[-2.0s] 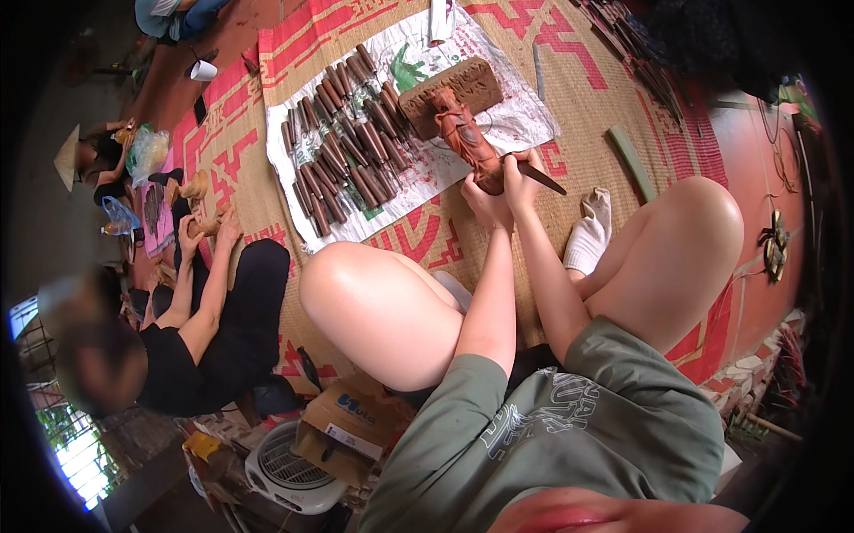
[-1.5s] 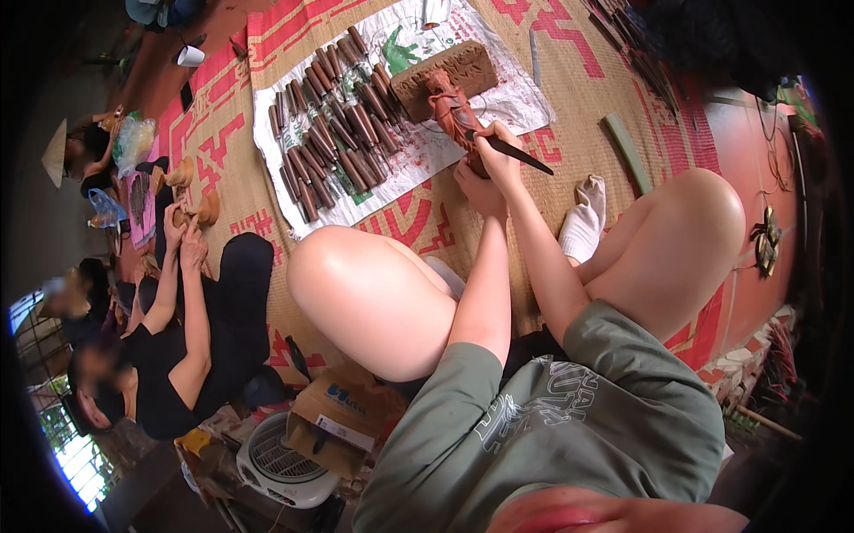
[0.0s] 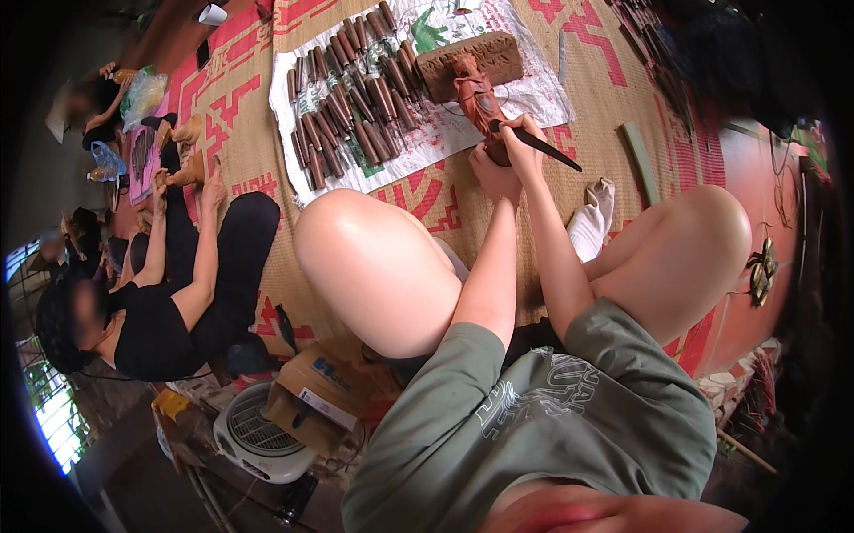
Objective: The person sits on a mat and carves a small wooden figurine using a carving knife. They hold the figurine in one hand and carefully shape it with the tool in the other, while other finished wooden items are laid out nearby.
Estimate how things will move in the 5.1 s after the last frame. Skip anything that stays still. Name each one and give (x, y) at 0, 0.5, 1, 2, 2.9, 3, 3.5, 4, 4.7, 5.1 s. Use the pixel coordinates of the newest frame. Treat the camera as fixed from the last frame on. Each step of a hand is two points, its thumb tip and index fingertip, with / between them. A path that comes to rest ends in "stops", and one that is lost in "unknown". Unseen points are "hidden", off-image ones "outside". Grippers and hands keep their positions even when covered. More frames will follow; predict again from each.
left hand: (519, 150)/(483, 141) (518, 149)/(483, 143) (524, 150)/(484, 142) (521, 151)/(484, 142) (524, 152)/(483, 142) (523, 151)/(482, 142) (521, 150)/(483, 142) (520, 150)/(482, 141) (490, 152)/(453, 140) (493, 152)/(453, 136)
right hand: (509, 125)/(512, 130) (516, 122)/(521, 125) (506, 114)/(517, 118) (500, 125)/(511, 132) (511, 123)/(518, 121) (512, 129)/(518, 128) (511, 127)/(517, 126) (519, 133)/(522, 130) (507, 125)/(515, 127) (488, 118)/(498, 128)

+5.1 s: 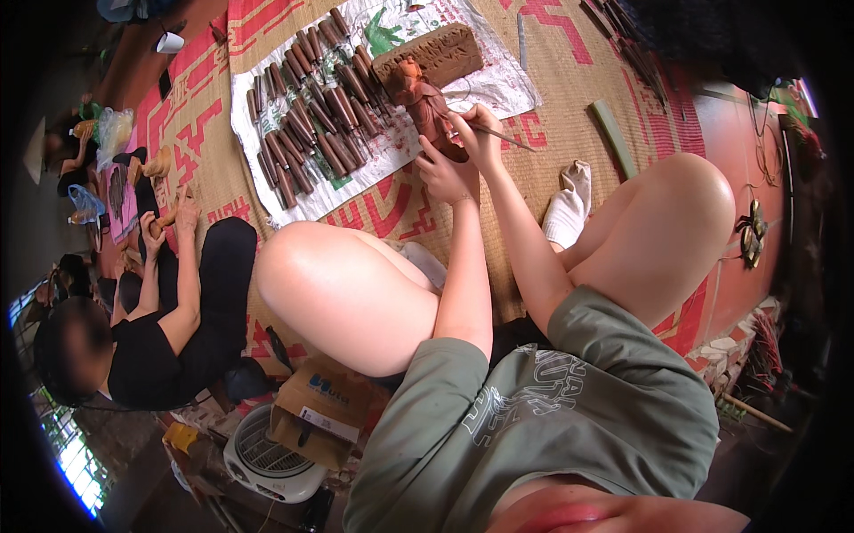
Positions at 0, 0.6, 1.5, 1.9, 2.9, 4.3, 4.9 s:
dark carving knife: (495, 133) (494, 140) (490, 120) (491, 122) (481, 127) (470, 118) (468, 120)

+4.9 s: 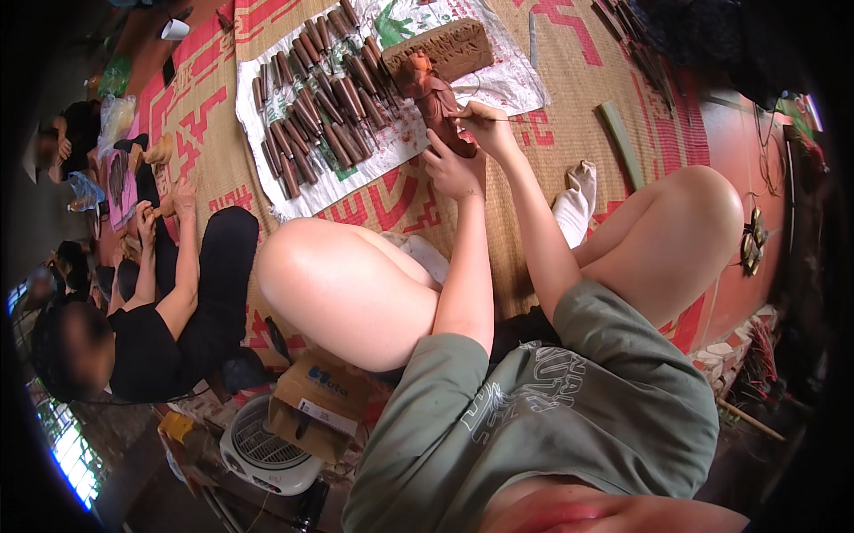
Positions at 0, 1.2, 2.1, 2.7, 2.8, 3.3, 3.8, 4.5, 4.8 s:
right hand: (454, 121)/(458, 119) (457, 123)/(462, 121) (456, 123)/(463, 122) (457, 116)/(462, 115) (459, 125)/(466, 125) (461, 128)/(466, 127) (456, 128)/(461, 126) (460, 129)/(465, 127) (463, 136)/(471, 134)

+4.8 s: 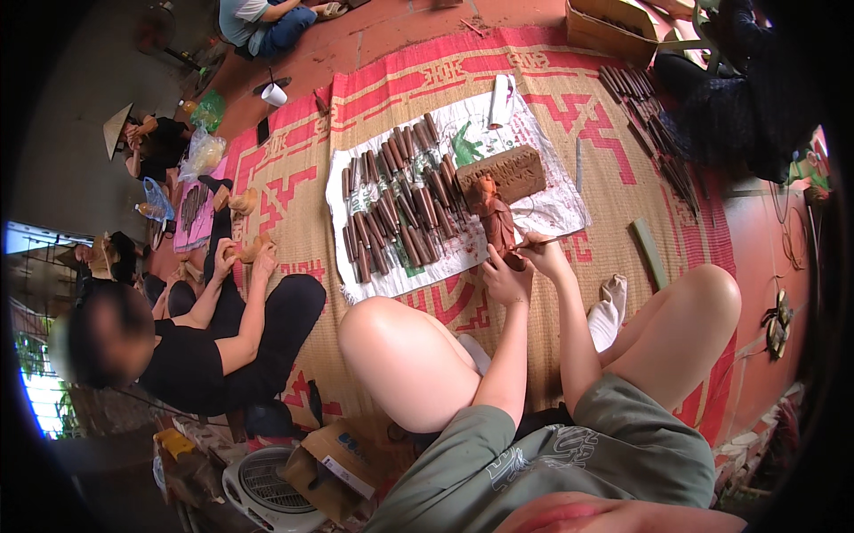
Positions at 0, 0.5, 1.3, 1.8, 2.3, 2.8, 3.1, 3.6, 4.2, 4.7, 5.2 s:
dark carving knife: (535, 243) (538, 245) (565, 229) (563, 229) (566, 227) (564, 233) (576, 232) (571, 235) (568, 235) (546, 233) (551, 237)
right hand: (518, 250)/(524, 249) (520, 251)/(524, 250) (537, 233)/(547, 237) (532, 233)/(539, 238) (537, 232)/(540, 233) (534, 235)/(536, 235) (540, 226)/(542, 226) (530, 229)/(533, 234) (531, 226)/(533, 233) (523, 222)/(525, 223) (533, 228)/(532, 234)

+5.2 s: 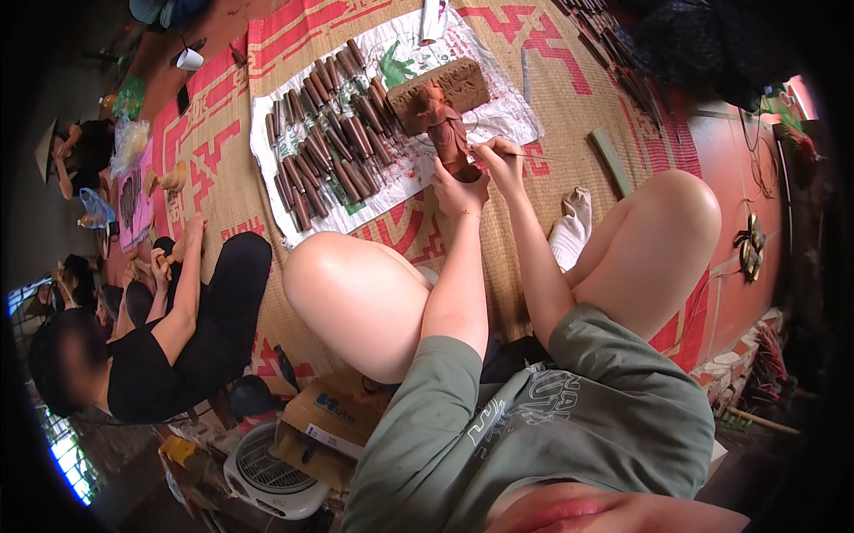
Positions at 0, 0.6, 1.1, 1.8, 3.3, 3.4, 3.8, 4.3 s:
dark carving knife: (499, 153) (501, 159) (525, 163) (509, 153) (530, 156) (529, 156) (511, 157) (519, 163)
left hand: (487, 171)/(435, 157) (486, 173)/(435, 157) (490, 172)/(439, 155) (493, 166)/(450, 149) (493, 166)/(445, 154) stops
right hand: (477, 145)/(477, 151) (479, 153)/(480, 155) (492, 146)/(488, 145) (483, 138)/(482, 133) (498, 148)/(506, 142) (497, 147)/(505, 141) (482, 145)/(491, 140) (489, 153)/(495, 151)

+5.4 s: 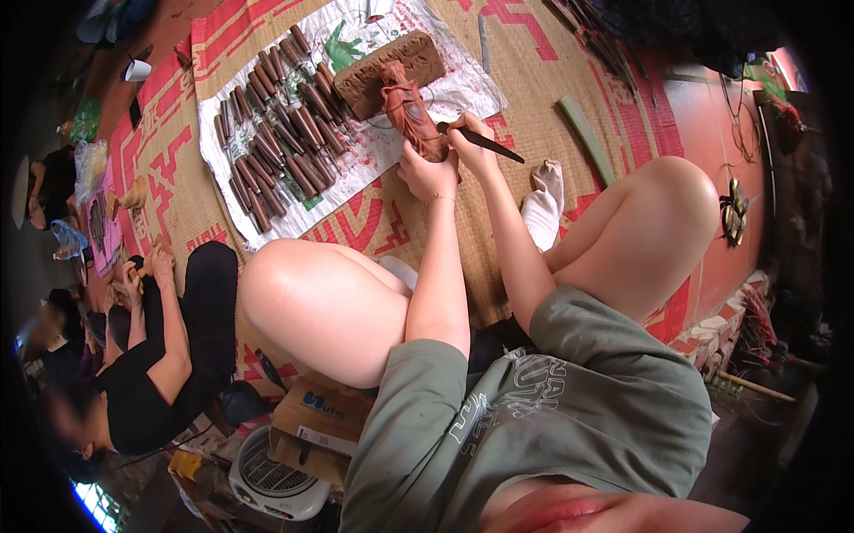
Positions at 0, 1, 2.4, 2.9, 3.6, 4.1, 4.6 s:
dark carving knife: (483, 141) (485, 135) (485, 111) (485, 112) (490, 111) (476, 100) (481, 99)
right hand: (452, 127)/(454, 126) (454, 126)/(454, 125) (452, 119)/(448, 112) (453, 117)/(448, 112) (457, 113)/(453, 108) (441, 117)/(445, 113) (442, 113)/(447, 118)

